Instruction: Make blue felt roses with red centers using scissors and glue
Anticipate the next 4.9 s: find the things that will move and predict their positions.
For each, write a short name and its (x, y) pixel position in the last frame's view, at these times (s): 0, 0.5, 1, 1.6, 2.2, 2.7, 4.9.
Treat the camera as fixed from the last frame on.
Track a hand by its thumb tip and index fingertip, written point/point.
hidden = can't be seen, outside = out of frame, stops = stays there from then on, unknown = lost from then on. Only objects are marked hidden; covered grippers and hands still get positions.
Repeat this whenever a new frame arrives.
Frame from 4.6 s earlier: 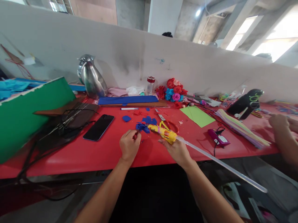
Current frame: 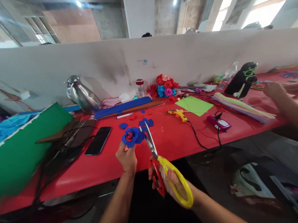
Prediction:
blue felt rose with red center: (131, 137) hidden hidden (135, 143) (135, 143) (133, 142) (126, 139)
scissors with yellow and red handles: (159, 163) (159, 166) (159, 165) (157, 166) (157, 166) (157, 167) (169, 146)
right hand: (166, 167)/(152, 164) (158, 171)/(152, 172) (157, 170)/(152, 171) (156, 170)/(150, 173) (157, 167)/(152, 173) (159, 169)/(151, 173) (162, 150)/(164, 142)

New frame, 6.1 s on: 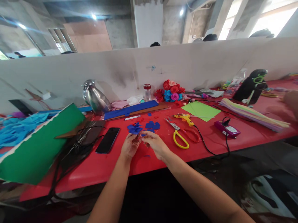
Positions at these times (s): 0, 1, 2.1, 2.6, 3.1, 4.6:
yellow hot glue gun: (186, 118) (186, 118) (186, 118) (186, 118) hidden (147, 137)
right hand: (142, 140)/(139, 133) (140, 131)/(140, 130) (196, 133)/(195, 130) (187, 122)/(189, 121) unknown

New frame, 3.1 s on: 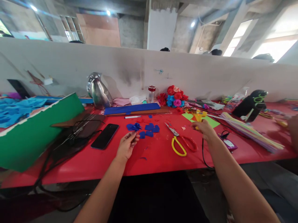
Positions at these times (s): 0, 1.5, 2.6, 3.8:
yellow hot glue gun: hidden (147, 139) (146, 140) (147, 145)

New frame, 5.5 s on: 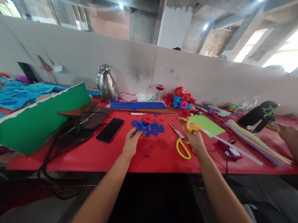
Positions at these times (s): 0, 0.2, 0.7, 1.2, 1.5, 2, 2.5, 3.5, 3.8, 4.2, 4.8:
blue felt rose with red center: (140, 126) (146, 128) (150, 128) (155, 132) (158, 131) (160, 134) (163, 146) (150, 131) (149, 128) (154, 111) (153, 111)
yellow hot glue gun: (191, 126) (197, 128) (197, 131) stops
left hand: (144, 130)/(143, 130) (146, 131)/(146, 130) (153, 133)/(150, 133) (160, 138)/(156, 139) (160, 141)/(155, 139) (160, 149)/(156, 141) (158, 151)/(155, 147) (153, 138)/(151, 137) (150, 135)/(149, 135) (154, 117)/(151, 118) (154, 117)/(151, 118)
right hand: (181, 128)/(183, 133) (189, 126)/(193, 130) (157, 140)/(155, 139) (155, 142)/(154, 142) (158, 142)/(157, 142) (160, 145)/(159, 146) (160, 151)/(159, 149) (156, 144)/(153, 145) (162, 136)/(160, 140) (159, 117)/(161, 112) (155, 117)/(156, 116)

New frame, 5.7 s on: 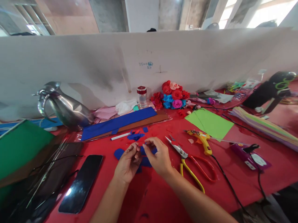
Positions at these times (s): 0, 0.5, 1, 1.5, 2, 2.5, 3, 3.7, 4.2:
blue felt rose with red center: (136, 137) (134, 143) (140, 147) (143, 148) (140, 138) (141, 138) (142, 139) (134, 137) (134, 137)
right hand: (146, 146)/(144, 144) (146, 148)/(143, 149) (151, 141)/(145, 147) (152, 140)/(152, 145) (152, 142)/(149, 145) (146, 146)/(146, 146) (148, 145)/(150, 145) (153, 140)/(158, 151) (150, 141)/(155, 144)

